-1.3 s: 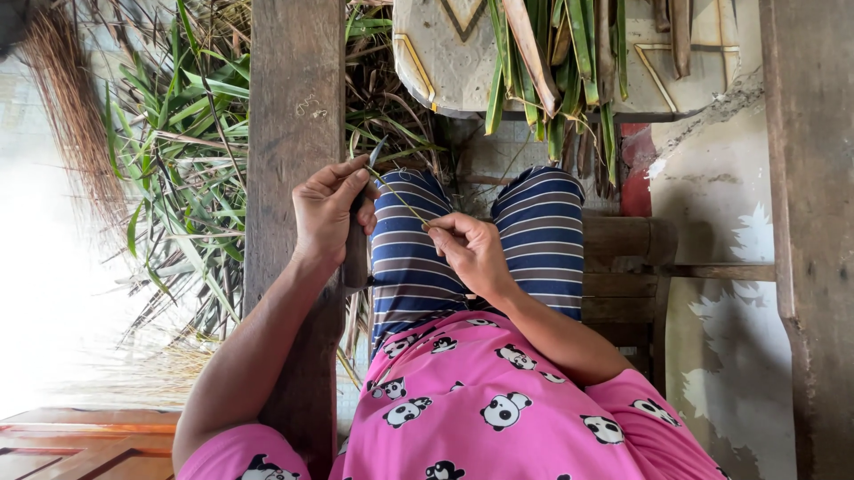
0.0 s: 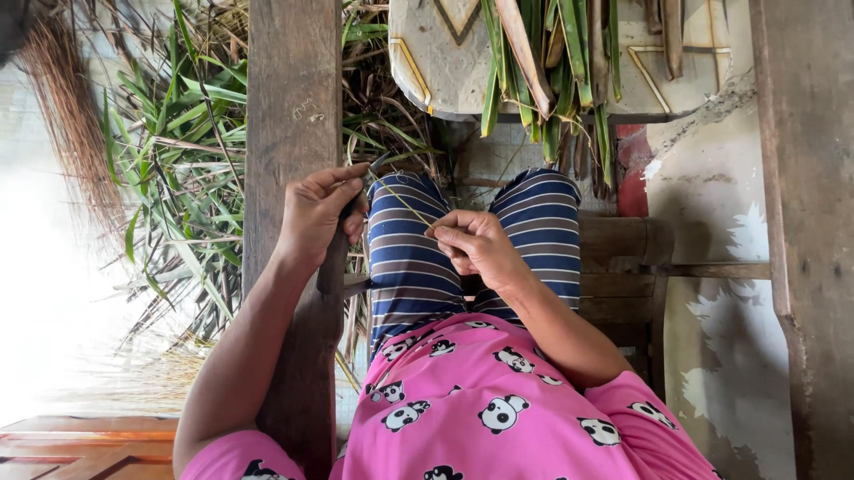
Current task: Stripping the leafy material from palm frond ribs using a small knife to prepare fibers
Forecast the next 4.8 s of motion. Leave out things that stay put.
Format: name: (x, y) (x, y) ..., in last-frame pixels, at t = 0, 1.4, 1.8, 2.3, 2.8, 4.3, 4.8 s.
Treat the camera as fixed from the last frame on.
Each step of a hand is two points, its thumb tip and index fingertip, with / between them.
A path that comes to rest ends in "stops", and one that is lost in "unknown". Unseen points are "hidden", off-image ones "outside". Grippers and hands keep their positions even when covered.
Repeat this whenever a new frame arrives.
small knife: (360, 187) (357, 199) (376, 251) (300, 196) hidden hidden hidden
thin stripped palm rib: (404, 203) (408, 204) (414, 189) (421, 229) (628, 297) hidden hidden
left hand: (359, 181)/(366, 169) (359, 182)/(365, 167) (401, 214)/(413, 192) (289, 156)/(296, 136) (408, 246)/(407, 234) (93, 366)/(104, 385) unknown
right hand: (436, 230)/(429, 230) (438, 233)/(429, 230) (448, 224)/(438, 223) (452, 251)/(446, 253) (455, 260)/(448, 259) (674, 164)/(680, 161) (607, 102)/(623, 88)

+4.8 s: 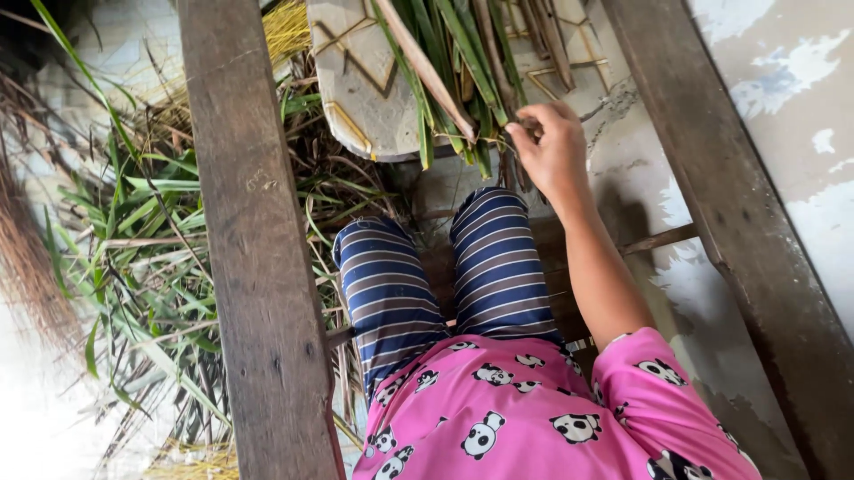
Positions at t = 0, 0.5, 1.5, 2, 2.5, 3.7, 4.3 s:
small knife: hidden hidden (168, 182) (168, 192) (171, 191) (187, 193) (187, 189)
green palm leaflet: hidden hidden outside (568, 3) outside (556, 11) (556, 11)
dry brown palm leaflet: (551, 40) (551, 40) (551, 40) (551, 40) (551, 40) outside (612, 98)
right hand: (512, 129)/(521, 116) (547, 104)/(547, 99) (628, 80)/(615, 84) (613, 114)/(607, 108) (571, 88)/(573, 82) (619, 47)/(600, 37) (686, 190)/(673, 173)

